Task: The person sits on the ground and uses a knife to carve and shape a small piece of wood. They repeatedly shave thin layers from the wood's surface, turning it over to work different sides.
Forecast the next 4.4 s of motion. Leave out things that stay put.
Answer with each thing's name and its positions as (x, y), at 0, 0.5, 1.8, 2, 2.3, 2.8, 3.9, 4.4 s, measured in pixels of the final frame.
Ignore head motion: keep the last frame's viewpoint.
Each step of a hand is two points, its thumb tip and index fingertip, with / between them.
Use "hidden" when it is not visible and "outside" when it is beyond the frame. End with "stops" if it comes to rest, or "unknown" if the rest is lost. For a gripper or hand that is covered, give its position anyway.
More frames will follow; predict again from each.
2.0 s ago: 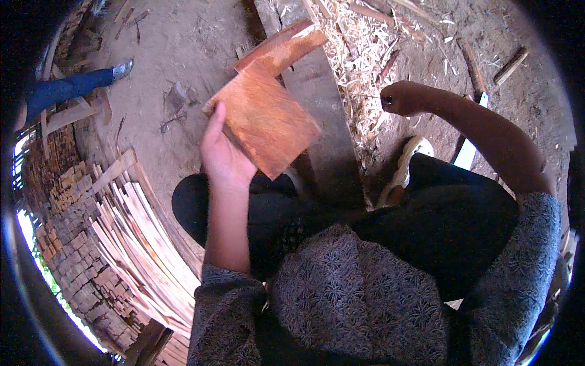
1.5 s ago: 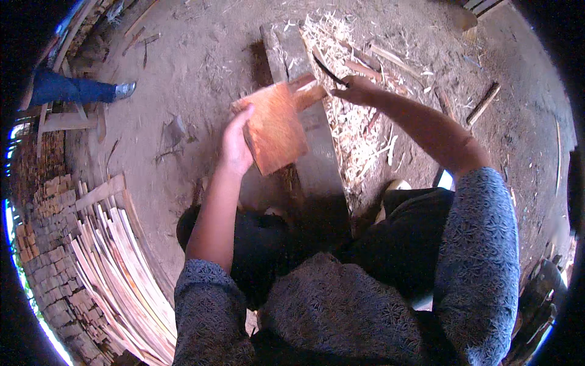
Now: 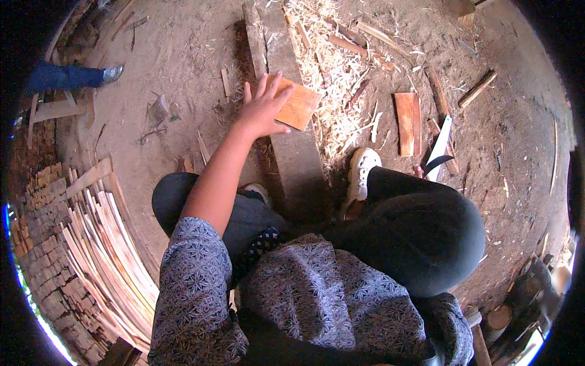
square orange wood slab: (292, 102) (285, 99) (280, 102) (275, 103) (276, 102) (270, 99) (274, 78) (273, 78)
curved carving knife: (431, 166) (406, 136) (420, 131) (411, 126) (415, 132) (415, 139) (455, 142) (556, 245)
left hand: (285, 130)/(294, 85) (286, 114)/(265, 72) (252, 109)/(250, 101) (244, 108)/(239, 95) (301, 120)/(296, 94) (307, 124)/(311, 90) (241, 69)/(247, 64) (249, 63)/(252, 57)
right hand: (416, 165)/(411, 169) (394, 148)/(395, 155) (413, 133)/(410, 131) (406, 128)/(402, 127) (411, 135)/(407, 132) (410, 144)/(405, 141) (450, 148)/(453, 142) (532, 273)/(552, 234)

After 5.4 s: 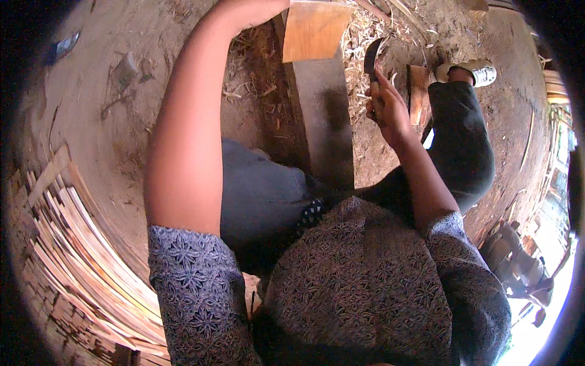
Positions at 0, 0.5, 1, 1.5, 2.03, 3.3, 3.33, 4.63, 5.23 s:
square orange wood slab: (314, 31) (309, 29) outside (486, 39) (478, 40) (449, 28) (449, 28) (326, 82) (324, 104)
curved carving knife: (371, 68) (372, 78) (399, 90) (387, 87) (387, 89) (380, 86) (380, 86) (356, 120) (351, 131)
right hand: (379, 92)/(375, 71) (372, 106)/(371, 83) (394, 114)/(396, 93) (384, 106)/(384, 88) (384, 111)/(384, 89) (379, 108)/(377, 87) (380, 108)/(378, 87) (359, 137)/(353, 121) (363, 154)/(361, 144)

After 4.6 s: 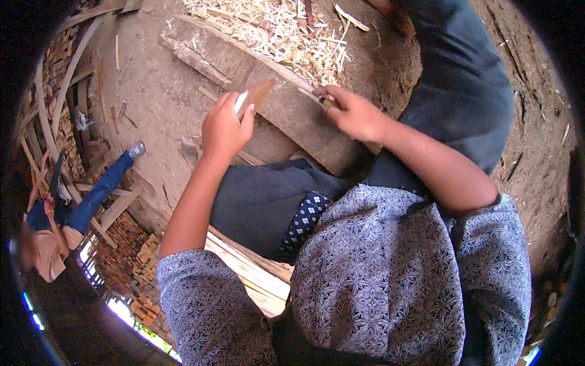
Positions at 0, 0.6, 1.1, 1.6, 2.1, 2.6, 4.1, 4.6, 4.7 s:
square orange wood slab: (254, 99) (271, 112) (269, 111) (268, 109) (269, 108) (269, 108) (248, 106) (247, 101) (249, 97)
curved carving knife: (314, 96) (305, 114) (309, 106) (307, 98) (304, 92) (298, 92) (276, 98) (269, 93) (286, 86)
left hand: (249, 107)/(240, 99) (269, 134)/(264, 119) (271, 125)/(269, 123) (270, 121)/(268, 123) (271, 121)/(269, 123) (272, 122)/(268, 121) (251, 111)/(239, 104) (247, 106)/(236, 98) (246, 105)/(236, 96)
right hand: (326, 109)/(317, 97) (328, 128)/(323, 118) (328, 122)/(327, 117) (325, 114)/(326, 112) (322, 106)/(324, 102) (318, 108)/(318, 105) (290, 107)/(289, 100) (287, 102)/(289, 95) (289, 100)/(291, 93)

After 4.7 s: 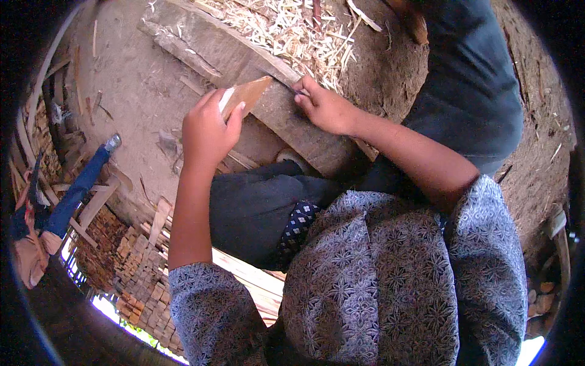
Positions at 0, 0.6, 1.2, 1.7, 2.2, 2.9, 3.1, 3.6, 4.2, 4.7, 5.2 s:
square orange wood slab: (244, 97) (241, 99) (245, 95) (267, 105) (273, 105) (272, 102) (271, 102) stops
curved carving knife: (285, 86) (266, 90) (286, 84) (301, 94) (293, 87) (299, 88) (300, 80) (298, 86) (290, 78) (291, 73) (301, 76)
left hand: (240, 107)/(227, 95) (239, 105)/(227, 91) (242, 105)/(231, 92) (263, 125)/(258, 118) (268, 124)/(265, 121) (267, 116)/(259, 112) stops
right hand: (289, 102)/(290, 93) (284, 104)/(286, 94) (289, 101)/(289, 92) (318, 107)/(312, 96) (326, 110)/(329, 103) (332, 112)/(332, 104) (333, 108)/(331, 96) (333, 110)/(337, 102) (320, 101)/(323, 94) (323, 94)/(324, 87) (335, 100)/(332, 90)

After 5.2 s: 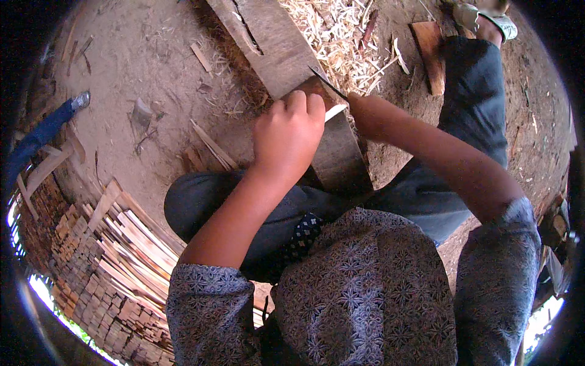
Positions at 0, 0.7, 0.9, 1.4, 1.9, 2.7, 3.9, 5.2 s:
square orange wood slab: (314, 98) (305, 103) (310, 99) (317, 94) (312, 98) (313, 95) (315, 94) (289, 102)
curved carving knife: (332, 87) (314, 82) (329, 84) (333, 85) (338, 89) (329, 85) (326, 82) (329, 102)
left hand: (303, 114)/(303, 110) (306, 120)/(305, 119) (303, 115)/(303, 114) (305, 111)/(305, 108) (306, 113)/(304, 113) (307, 112)/(305, 114) (304, 110)/(302, 109) (297, 107)/(283, 94)
right hand: (357, 119)/(356, 109) (349, 111)/(344, 101) (353, 116)/(351, 109) (352, 119)/(352, 111) (362, 119)/(365, 115) (352, 112)/(352, 104) (353, 116)/(352, 108) (344, 123)/(337, 108)

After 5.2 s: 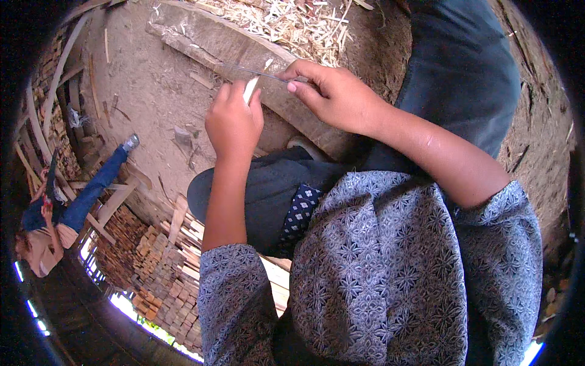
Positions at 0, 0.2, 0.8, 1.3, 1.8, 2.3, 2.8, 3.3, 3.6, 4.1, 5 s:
square orange wood slab: (250, 91) (256, 90) (258, 83) (256, 85) (244, 84) (228, 83) (259, 72) (241, 54) (240, 55) (260, 93) (280, 100)
curved carving knife: (271, 76) (275, 70) (292, 65) (288, 67) (274, 69) (293, 54) (333, 25) (324, 16) (298, 7) (278, 25) (305, 108)
left hand: (259, 92)/(243, 86) (261, 93)/(246, 91) (260, 92)/(245, 92) (259, 90)/(245, 91) (248, 88)/(233, 85) (224, 77)/(216, 72) (224, 87)/(227, 89) (221, 83)/(215, 73) (231, 93)/(219, 79) (246, 112)/(233, 108) (280, 112)/(264, 112)
right hand: (293, 88)/(288, 77) (295, 81)/(291, 72) (303, 77)/(302, 71) (299, 75)/(299, 71) (291, 76)/(291, 71) (312, 59)/(312, 56) (327, 50)/(339, 54) (318, 46)/(321, 45) (286, 49)/(285, 40) (288, 50)/(292, 51) (328, 126)/(321, 116)

